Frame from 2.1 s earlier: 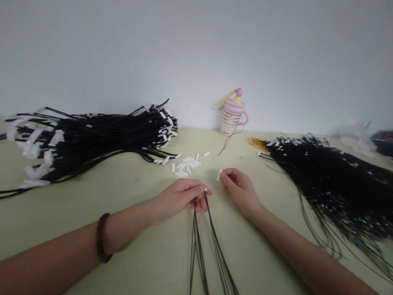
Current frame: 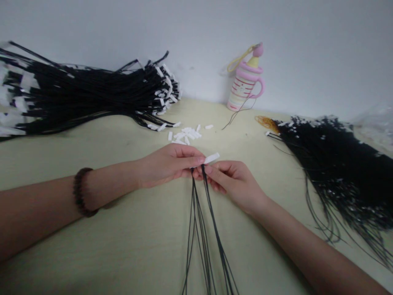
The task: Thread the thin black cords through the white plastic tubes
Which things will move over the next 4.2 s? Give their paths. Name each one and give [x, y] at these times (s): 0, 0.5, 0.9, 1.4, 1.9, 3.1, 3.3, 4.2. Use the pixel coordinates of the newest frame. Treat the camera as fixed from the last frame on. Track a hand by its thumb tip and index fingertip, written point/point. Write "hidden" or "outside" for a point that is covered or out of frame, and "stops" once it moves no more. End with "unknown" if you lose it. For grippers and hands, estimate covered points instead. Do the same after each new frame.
right hand: [202, 168]/[202, 182] [204, 166]/[202, 178] [202, 168]/[201, 177] [201, 170]/[201, 178] [203, 170]/[202, 181] [316, 127]/[295, 132] [331, 109]/[324, 122] [225, 171]/[226, 181]

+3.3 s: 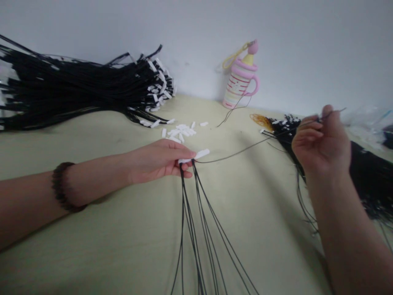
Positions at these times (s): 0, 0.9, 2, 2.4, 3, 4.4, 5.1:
bundle of thin black cords: [197, 217] [198, 214] [198, 215] [196, 216] [195, 218] [186, 258] [188, 222]
small white plastic tube: [202, 154] [202, 154] [203, 155] [204, 158] [204, 160] [224, 210] [204, 163]
left hand: [200, 156]/[196, 164] [199, 155]/[196, 164] [200, 157]/[197, 166] [199, 161]/[197, 168] [201, 161]/[198, 168] [209, 214]/[203, 223] [201, 162]/[197, 172]
right hand: [321, 107]/[314, 118] [219, 168]/[220, 178] [217, 167]/[218, 176] [213, 171]/[214, 180] [214, 170]/[212, 177] [216, 163]/[225, 176] [210, 161]/[207, 167]

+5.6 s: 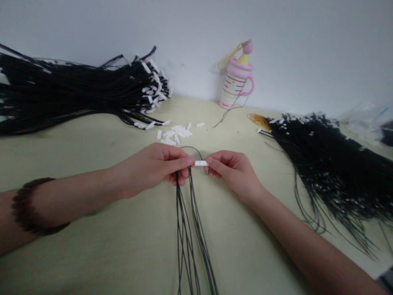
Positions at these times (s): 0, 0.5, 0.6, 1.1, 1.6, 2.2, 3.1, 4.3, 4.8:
small white plastic tube: [201, 163] [200, 163] [200, 163] [200, 165] [201, 161] [202, 162] [196, 162] [195, 156] [195, 156]
left hand: [196, 162]/[190, 176] [197, 165]/[199, 174] [196, 166]/[198, 174] [196, 167]/[189, 178] [195, 161]/[189, 172] [197, 165]/[190, 176] [195, 165]/[189, 175] [190, 158]/[190, 165] [191, 158]/[190, 165]
right hand: [205, 159]/[205, 167] [206, 159]/[207, 165] [206, 159]/[207, 165] [205, 162]/[204, 164] [189, 183]/[195, 197] [192, 173]/[192, 189] [202, 191]/[199, 178] [213, 175]/[228, 188] [211, 177]/[225, 188]

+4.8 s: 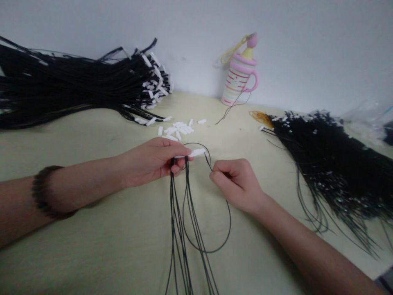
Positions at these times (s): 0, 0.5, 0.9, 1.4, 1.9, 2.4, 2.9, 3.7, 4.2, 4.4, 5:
bundle of thin black cords: [185, 216] [185, 215] [185, 215] [186, 216] [184, 220] [186, 220] [182, 226] [188, 221] stops
small white plastic tube: [198, 152] [197, 152] [198, 153] [198, 153] [201, 161] [200, 160] [211, 152] [201, 161] stops
left hand: [193, 155]/[192, 162] [192, 155]/[192, 162] [193, 155]/[191, 163] [192, 156]/[190, 165] [196, 163]/[190, 172] [196, 160]/[190, 169] [201, 154]/[191, 166] [196, 160]/[189, 172] stops
right hand: [214, 175]/[228, 185] [213, 177]/[224, 187] [211, 180]/[221, 189] [213, 175]/[220, 185] [210, 173]/[209, 183] [209, 170]/[208, 181] [212, 183]/[206, 184] [195, 184]/[190, 193] [198, 188]/[194, 190] [195, 185]/[195, 187] [189, 192]/[194, 188]

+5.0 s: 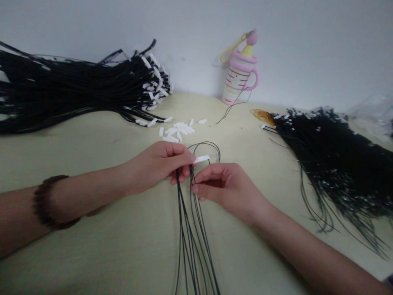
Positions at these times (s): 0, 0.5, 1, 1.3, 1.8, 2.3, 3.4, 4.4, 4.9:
bundle of thin black cords: [190, 221] [191, 221] [190, 221] [190, 219] [190, 216] [190, 217] [189, 221] [176, 234] [186, 225]
small white plastic tube: [201, 158] [202, 158] [201, 157] [200, 156] [198, 152] [199, 153] [201, 161] [209, 191] [203, 163]
left hand: [197, 161]/[189, 172] [197, 160]/[190, 172] [197, 159]/[191, 170] [195, 158]/[191, 168] [194, 154]/[191, 163] [194, 154]/[189, 163] [196, 162]/[193, 171] [199, 187]/[188, 197] [199, 165]/[190, 175]
right hand: [190, 192]/[196, 189] [209, 183]/[204, 186] [340, 102]/[315, 115] [277, 117]/[281, 113] [218, 174]/[223, 185] [215, 175]/[221, 185] [208, 173]/[209, 179] [230, 155]/[221, 148] [187, 193]/[198, 198]

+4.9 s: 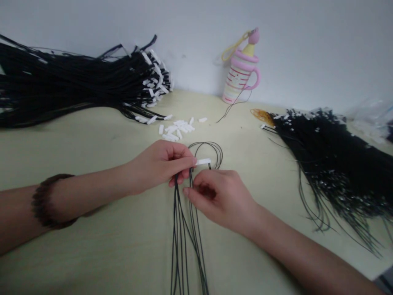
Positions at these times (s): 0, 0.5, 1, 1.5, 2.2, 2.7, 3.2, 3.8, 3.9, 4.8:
bundle of thin black cords: [186, 222] [187, 222] [190, 220] [188, 220] [187, 211] stops
small white plastic tube: [203, 161] [204, 162] [202, 160] [201, 158] [196, 146] [194, 143] stops
left hand: [200, 163]/[190, 173] [200, 163]/[191, 173] [198, 161]/[190, 171] [196, 159]/[193, 168] [190, 149]/[187, 156] [189, 145]/[188, 152] stops
right hand: [187, 191]/[198, 195] [194, 194]/[198, 205] [204, 189]/[195, 183] [300, 105]/[303, 104] [224, 176]/[232, 187] [221, 179]/[230, 189] stops

